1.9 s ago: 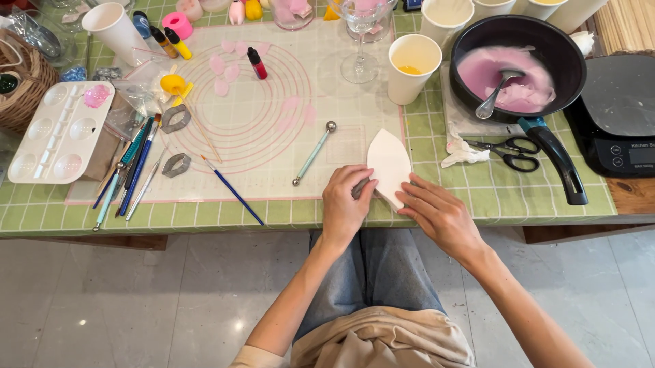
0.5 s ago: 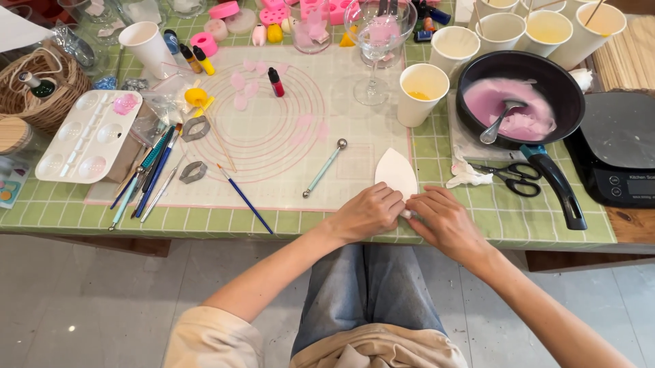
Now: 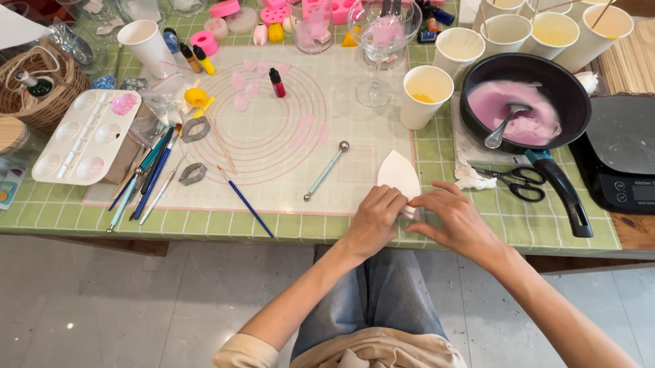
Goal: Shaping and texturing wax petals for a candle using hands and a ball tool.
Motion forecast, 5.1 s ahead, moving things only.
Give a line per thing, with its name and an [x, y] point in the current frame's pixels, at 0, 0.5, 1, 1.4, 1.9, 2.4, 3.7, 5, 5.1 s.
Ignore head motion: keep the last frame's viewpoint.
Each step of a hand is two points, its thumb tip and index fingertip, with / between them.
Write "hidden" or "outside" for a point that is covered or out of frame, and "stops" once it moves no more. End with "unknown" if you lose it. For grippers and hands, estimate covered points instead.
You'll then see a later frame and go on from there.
white leaf-shaped silicone mold bottom half: hidden [404, 206] [402, 203] [401, 200] [399, 200] [402, 201] [404, 198] [403, 193] [404, 192]
left hand: [391, 214]/[403, 204] [408, 215]/[403, 196] [400, 201]/[398, 198] [396, 205]/[402, 189] [392, 202]/[399, 184] [392, 202]/[398, 182] [400, 199]/[404, 180] [410, 202]/[401, 187] [411, 193]/[405, 185]
right hand: [409, 229]/[413, 204] [415, 208]/[413, 194] [410, 207]/[412, 193] [414, 202]/[412, 191] [416, 204]/[410, 190] [416, 206]/[411, 187] [416, 193]/[406, 180] [414, 195]/[411, 184] [413, 201]/[411, 189]

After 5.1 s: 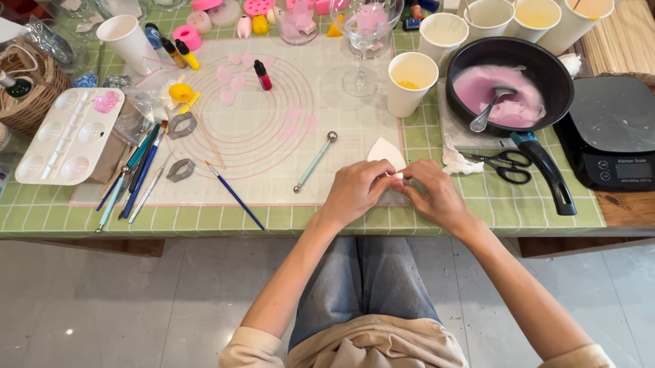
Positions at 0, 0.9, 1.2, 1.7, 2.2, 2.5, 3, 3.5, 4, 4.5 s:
white leaf-shaped silicone mold top half: [386, 158] [364, 115] [366, 130] stops
thin pink wax petal: hidden [397, 184] [397, 184] [395, 187] [384, 175] [389, 184] [392, 193] [389, 189] [402, 158] [407, 171]
left hand: [398, 180]/[392, 173] [369, 131]/[367, 127] [390, 179]/[389, 169] [399, 195]/[393, 184] [377, 175]/[380, 171] [378, 175]/[382, 174] [390, 183]/[393, 182] [386, 180]/[388, 177] [404, 159]/[404, 153] [425, 214]/[428, 199]
right hand: [402, 189]/[400, 177] [408, 202]/[401, 192] [409, 200]/[400, 190] [407, 196]/[401, 190] [413, 198]/[413, 194] [417, 183]/[406, 174] [408, 191]/[402, 190] [432, 172]/[419, 188] [425, 166]/[410, 164] [459, 157]/[398, 141]

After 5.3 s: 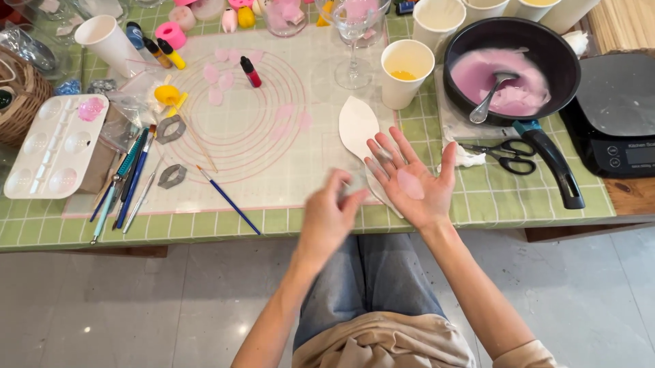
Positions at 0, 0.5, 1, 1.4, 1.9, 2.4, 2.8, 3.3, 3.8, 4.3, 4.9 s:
teal ball tool with steel ball ends: [353, 184] [384, 196] [376, 193] [376, 196] [372, 189] [378, 190] [386, 192] [386, 191] [377, 201] [378, 195] [377, 200]
left hand: [366, 191]/[350, 185] [387, 199]/[380, 202] [383, 202]/[374, 203] [380, 200]/[363, 205] [374, 191]/[363, 206] [383, 191]/[368, 200] [388, 196]/[378, 198] [384, 189]/[383, 206] [379, 204]/[368, 207] [374, 195]/[373, 204] [388, 205]/[364, 199]

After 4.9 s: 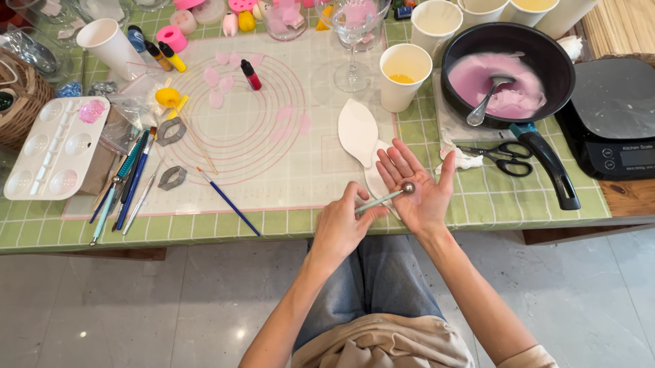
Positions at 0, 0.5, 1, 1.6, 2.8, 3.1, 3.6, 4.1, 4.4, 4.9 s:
thin pink wax petal: [413, 191] [416, 190] [410, 191] [366, 187] [369, 202] [368, 201] [369, 200] [369, 187] [375, 192] [369, 191]
teal ball tool with steel ball ends: [376, 202] [375, 187] [329, 179] [304, 178] stops
left hand: [387, 208]/[362, 202] [367, 189]/[362, 203] [356, 176]/[351, 175] [362, 179]/[353, 184] [361, 199]/[365, 193] [361, 197]/[365, 193] [363, 193]/[365, 191] [367, 189]/[364, 188] [373, 194]/[368, 190] [364, 191]/[363, 192]
right hand: [459, 152]/[394, 142] [456, 152]/[397, 141] [460, 149]/[408, 128] [374, 189]/[362, 181] [378, 198]/[365, 201] [380, 197]/[368, 203] [376, 199]/[364, 202] [379, 191]/[383, 173] [384, 187]/[380, 181] [377, 188]/[372, 179]

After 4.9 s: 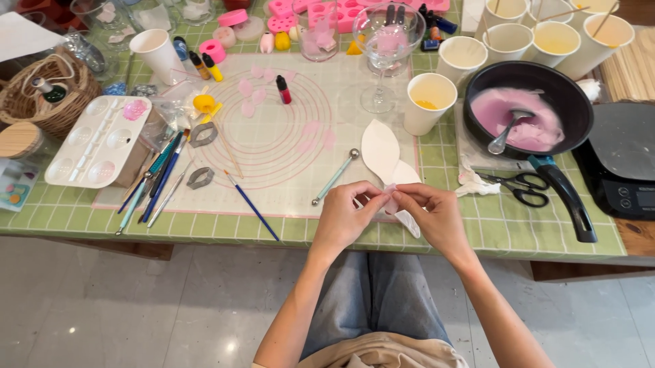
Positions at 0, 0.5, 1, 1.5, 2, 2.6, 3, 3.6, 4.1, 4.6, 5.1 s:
thin pink wax petal: [390, 198] [290, 148] [282, 131] [275, 115] stops
thin pink wax petal: [312, 128] [312, 128] [312, 128] [312, 129] [311, 129] [324, 116] [407, 183] [409, 201] stops
left hand: [387, 196]/[384, 198] [296, 146]/[296, 148] [278, 109]/[277, 106] [306, 128]/[313, 121] [310, 128]/[313, 123] [326, 124]/[326, 114] [413, 184]/[410, 182] [409, 216]/[411, 207] [409, 231]/[409, 214] [381, 187]/[384, 179] [387, 196]/[397, 183]
right hand: [398, 196]/[393, 188] [395, 191]/[393, 177] [408, 186]/[403, 178] [406, 187]/[401, 180] [406, 188]/[400, 181] [411, 186]/[404, 180] [448, 172]/[439, 167] [439, 194]/[431, 187] [414, 209]/[408, 191] stops

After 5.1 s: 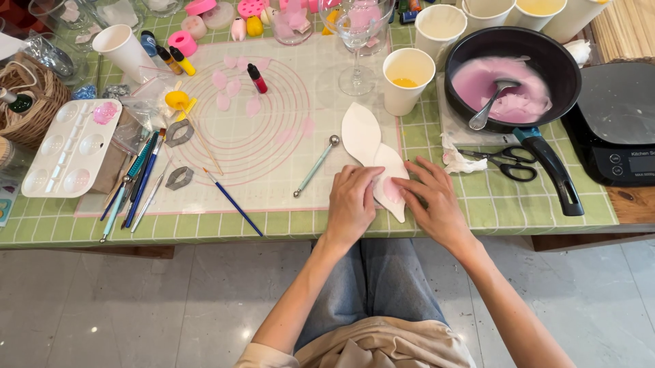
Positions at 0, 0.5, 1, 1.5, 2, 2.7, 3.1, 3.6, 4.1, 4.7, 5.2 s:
white leaf-shaped silicone mold top half: [360, 134] [360, 134] [359, 126] [381, 171] [388, 176] [387, 176] [387, 179] [386, 178] [386, 175] [387, 171] [383, 170]
left hand: [372, 184]/[381, 169] [371, 175]/[372, 162] [354, 140]/[356, 137] [400, 211]/[398, 197] [403, 223]/[403, 208] [390, 221]/[399, 211] [377, 212]/[388, 206] [378, 206]/[380, 200] [377, 203]/[377, 202] [387, 206]/[388, 197] [389, 205]/[390, 195]
right hand: [403, 193]/[396, 179] [401, 193]/[397, 177] [422, 154]/[408, 145] [402, 169]/[401, 155] [408, 179]/[409, 164] [405, 181]/[408, 166] [409, 190]/[407, 175] [412, 210]/[404, 198] [408, 210]/[404, 199] [406, 214]/[403, 195] [405, 210]/[402, 192]

